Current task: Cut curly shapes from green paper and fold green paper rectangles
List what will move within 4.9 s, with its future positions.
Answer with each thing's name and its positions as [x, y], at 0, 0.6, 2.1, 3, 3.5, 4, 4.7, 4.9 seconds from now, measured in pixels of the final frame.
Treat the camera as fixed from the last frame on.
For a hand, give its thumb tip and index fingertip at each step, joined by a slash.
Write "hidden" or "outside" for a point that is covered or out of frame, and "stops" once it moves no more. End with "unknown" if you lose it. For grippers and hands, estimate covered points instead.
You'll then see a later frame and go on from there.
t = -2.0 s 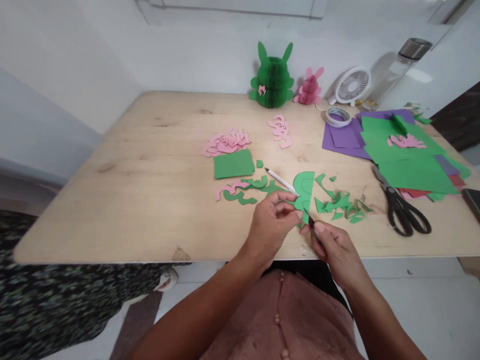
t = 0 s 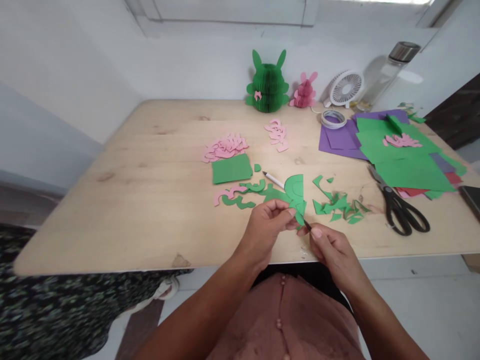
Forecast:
green paper piece with drawn curls: [295, 197] [298, 197] [294, 212] [293, 215] [293, 214] [286, 207] stops
small blue-handled thread snips: [308, 226] [308, 224] [318, 216] [318, 222] [318, 225] [311, 230] [320, 223] [319, 223]
left hand: [300, 209]/[292, 213] [302, 210]/[294, 213] [299, 219]/[293, 226] [298, 222]/[291, 227] [296, 219]/[290, 225] [289, 214]/[284, 218] [298, 225]/[290, 222] [301, 229]/[295, 230]
right hand: [311, 228]/[299, 241] [312, 226]/[311, 245] [299, 225]/[303, 229] [300, 227]/[300, 232] [303, 228]/[300, 231] [314, 228]/[299, 238] [299, 230]/[302, 235] [301, 229]/[302, 234]

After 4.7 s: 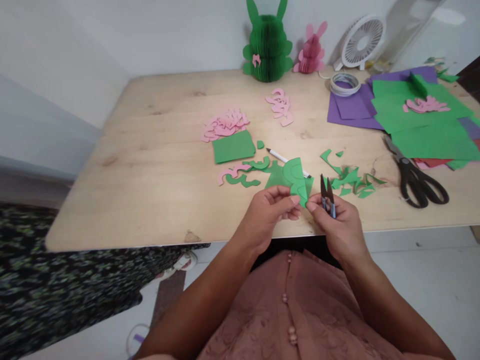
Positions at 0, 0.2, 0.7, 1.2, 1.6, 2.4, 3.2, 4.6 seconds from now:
green paper piece with drawn curls: [295, 180] [294, 180] [288, 174] [290, 171] [290, 173] [291, 172] [292, 171] [295, 186]
small blue-handled thread snips: [328, 197] [328, 197] [311, 204] [314, 205] [309, 206] [308, 204] [309, 204] [324, 194]
right hand: [306, 204]/[308, 209] [308, 204]/[309, 208] [314, 207]/[306, 223] [315, 211]/[304, 218] [311, 210]/[298, 215] [310, 211]/[296, 212] [311, 211]/[298, 214] [306, 201]/[307, 207]

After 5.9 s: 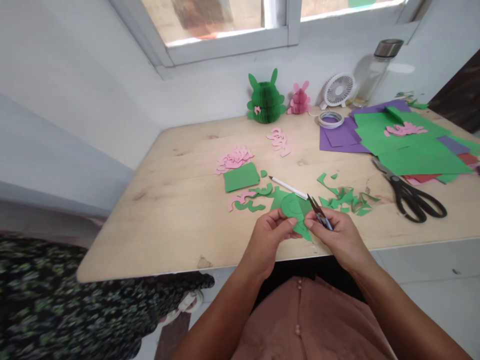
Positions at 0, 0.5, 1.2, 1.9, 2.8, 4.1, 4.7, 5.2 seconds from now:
green paper piece with drawn curls: [295, 214] [293, 215] [287, 217] [286, 227] [285, 223] [287, 211] [281, 206] [279, 207]
small blue-handled thread snips: [320, 213] [316, 213] [310, 215] [306, 206] [310, 207] [310, 215] [307, 220] [305, 228]
left hand: [301, 219]/[301, 216] [294, 210]/[293, 212] [279, 218]/[277, 207] [276, 231]/[289, 224] [286, 218]/[280, 224] [289, 220]/[285, 226] [284, 213]/[279, 219] [283, 214]/[280, 221]
right hand: [304, 220]/[306, 228] [300, 221]/[304, 228] [294, 222]/[299, 231] [293, 212]/[297, 225] [292, 213]/[293, 220] [294, 219]/[299, 232] [306, 225]/[297, 232] [301, 234]/[292, 233]

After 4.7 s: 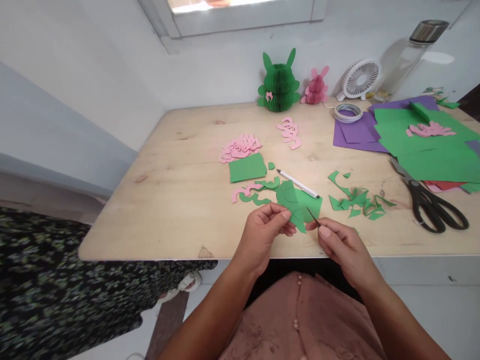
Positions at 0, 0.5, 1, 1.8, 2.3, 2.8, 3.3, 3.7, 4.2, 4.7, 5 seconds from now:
green paper piece with drawn curls: [291, 204] [290, 205] [293, 206] [295, 208] [298, 209] [295, 207] [297, 208] [301, 211] [301, 211] [303, 203] [310, 208]
small blue-handled thread snips: [317, 221] [314, 229] [311, 228] [310, 228] [308, 229] [308, 229] [332, 216] [325, 212] [325, 211] [328, 211] [333, 205]
left hand: [294, 212]/[288, 217] [294, 213]/[289, 219] [296, 214]/[290, 220] [297, 216]/[290, 220] [296, 218]/[291, 222] [296, 217]/[290, 220] [296, 216]/[289, 219] [304, 218]/[295, 222] [303, 217]/[294, 221] [309, 223]/[297, 222] [309, 226]/[299, 221]
right hand: [316, 227]/[304, 232] [310, 235]/[299, 233] [308, 234]/[295, 231] [308, 233]/[302, 243] [307, 234]/[301, 242] [306, 236]/[300, 241] [314, 222]/[311, 224] [305, 219]/[307, 226] [306, 218]/[309, 223] [309, 213]/[310, 215] [312, 208]/[319, 219]

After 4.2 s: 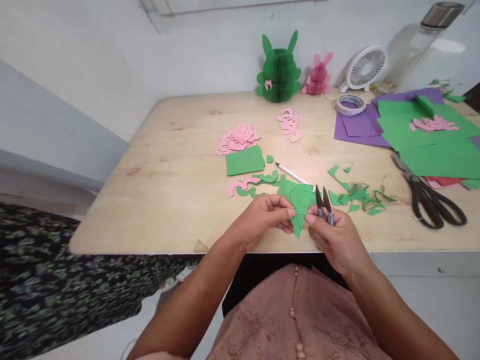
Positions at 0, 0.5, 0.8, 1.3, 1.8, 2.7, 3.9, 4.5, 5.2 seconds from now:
green paper piece with drawn curls: [301, 207] [303, 198] [310, 203] [310, 201] [313, 202] [303, 200] [310, 201] stops
small blue-handled thread snips: [325, 207] [328, 206] [334, 201] [336, 199] [338, 202] [306, 218] stops
left hand: [303, 213]/[293, 216] [309, 219]/[296, 218] [309, 222]/[298, 217] [308, 212]/[296, 215] [309, 215]/[303, 217] [301, 208]/[294, 209] [308, 212]/[298, 212] [308, 211]/[301, 212] [310, 212]/[298, 213]
right hand: [305, 214]/[308, 219] [308, 209]/[309, 211] [312, 204]/[318, 215] [314, 199]/[326, 214] [314, 201]/[327, 218] [312, 220]/[300, 234] stops

